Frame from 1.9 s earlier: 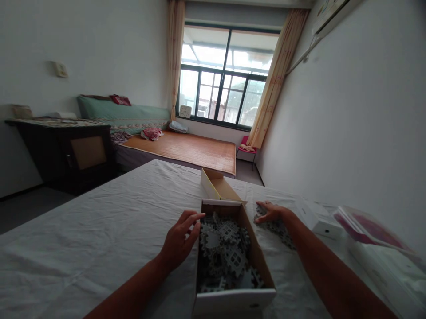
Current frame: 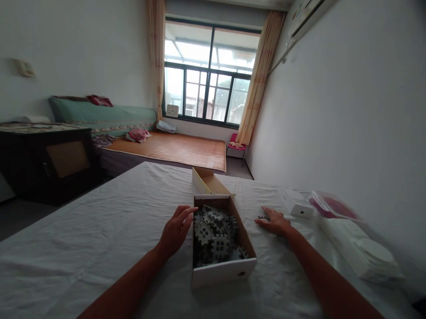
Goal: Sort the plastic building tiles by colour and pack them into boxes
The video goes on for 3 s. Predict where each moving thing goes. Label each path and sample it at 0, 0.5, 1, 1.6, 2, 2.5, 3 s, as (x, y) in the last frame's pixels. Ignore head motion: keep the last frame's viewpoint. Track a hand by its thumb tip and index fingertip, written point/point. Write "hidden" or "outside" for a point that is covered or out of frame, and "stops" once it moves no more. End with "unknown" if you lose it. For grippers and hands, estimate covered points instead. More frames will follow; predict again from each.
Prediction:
yellow cartoon shoebox lid: (210, 183) (210, 183) (210, 183) (210, 183) (210, 183) (227, 152) (230, 219)
bunch of grey plastic tiles: (268, 222) (277, 230) (284, 237) (276, 230) hidden hidden hidden
left hand: (191, 217)/(198, 211) (190, 217)/(198, 211) (191, 217)/(198, 210) (190, 218)/(198, 210) (190, 218)/(198, 211) (188, 218)/(195, 208) (185, 213)/(192, 205)
right hand: (258, 219)/(263, 209) (255, 211)/(256, 205) (278, 224)/(280, 219) (270, 232)/(276, 229) (216, 187)/(218, 189) (242, 163)/(236, 162) (261, 237)/(252, 224)

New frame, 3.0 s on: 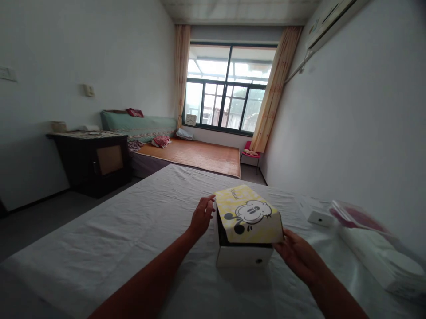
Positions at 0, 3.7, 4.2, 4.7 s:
yellow cartoon shoebox lid: (248, 214) (349, 249) stops

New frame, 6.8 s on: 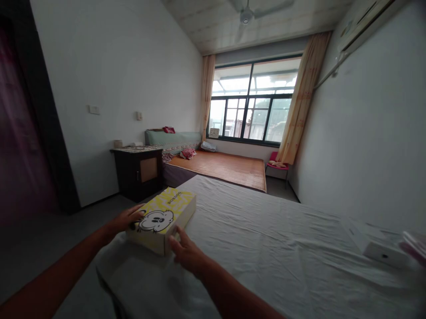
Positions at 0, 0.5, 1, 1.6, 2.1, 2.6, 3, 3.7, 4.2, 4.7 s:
white cardboard shoebox: (162, 230) (173, 221) stops
yellow cartoon shoebox lid: (162, 214) (170, 211) stops
black rectangular box: hidden hidden hidden hidden hidden hidden outside (266, 258) (271, 262) (271, 262)
flat white box lid: hidden hidden hidden hidden hidden hidden outside (279, 243) (281, 246) (275, 231)
left hand: (147, 208)/(146, 203) (253, 236)/(257, 224) outside outside outside outside outside (255, 265)/(261, 270) (264, 261)/(284, 236) (258, 255)/(276, 222)
right hand: (170, 237)/(174, 224) outside unknown

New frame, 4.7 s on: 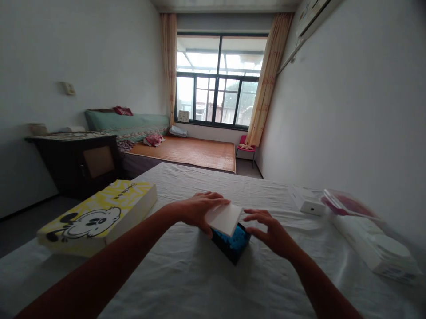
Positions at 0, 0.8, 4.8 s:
flat white box lid: (222, 215) (225, 226) hidden
clear container of pink tiles: (348, 206) (348, 206) (337, 199)
left hand: (214, 238)/(232, 203) (207, 230)/(201, 238) (309, 198)/(303, 198)
right hand: (249, 231)/(245, 222) (236, 218)/(230, 211) (350, 202)/(350, 205)

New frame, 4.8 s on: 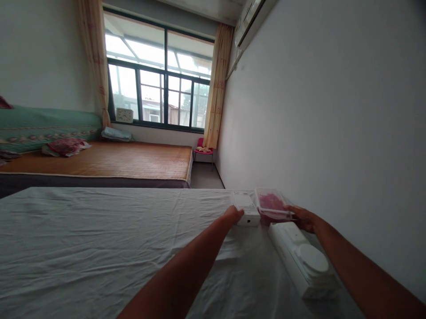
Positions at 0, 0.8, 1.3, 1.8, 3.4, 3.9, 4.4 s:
small white phone box: (246, 211) (235, 211) (185, 210) outside hidden outside outside
clear container of pink tiles: (272, 206) (262, 206) (221, 206) (98, 224) outside stops
clear box with white round-capped lid: (303, 259) (303, 259) hidden hidden (302, 256) (266, 248) (63, 269)
left hand: (246, 212)/(242, 212) (235, 207)/(233, 208) (178, 207)/(180, 203) outside (103, 292)/(129, 269) outside unknown
right hand: (282, 207)/(283, 210) (271, 200)/(270, 205) (231, 201)/(230, 204) (113, 219)/(120, 218) (305, 254)/(320, 232) (267, 269)/(280, 233) outside/(80, 245)

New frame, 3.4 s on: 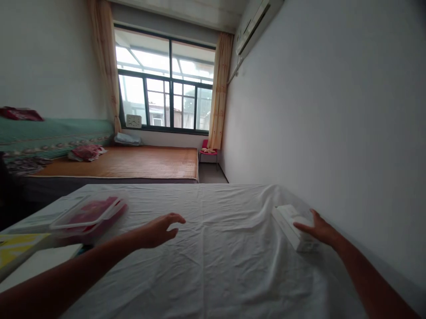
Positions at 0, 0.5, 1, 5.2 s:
clear box with white round-capped lid: (294, 227) (268, 221) (139, 229) (121, 240)
left hand: (176, 232)/(184, 225) (165, 310)/(183, 291) outside/(117, 318) (195, 301)/(203, 295)
right hand: (295, 222)/(307, 209) (268, 232)/(277, 210) (125, 251)/(149, 214) (185, 266)/(186, 277)

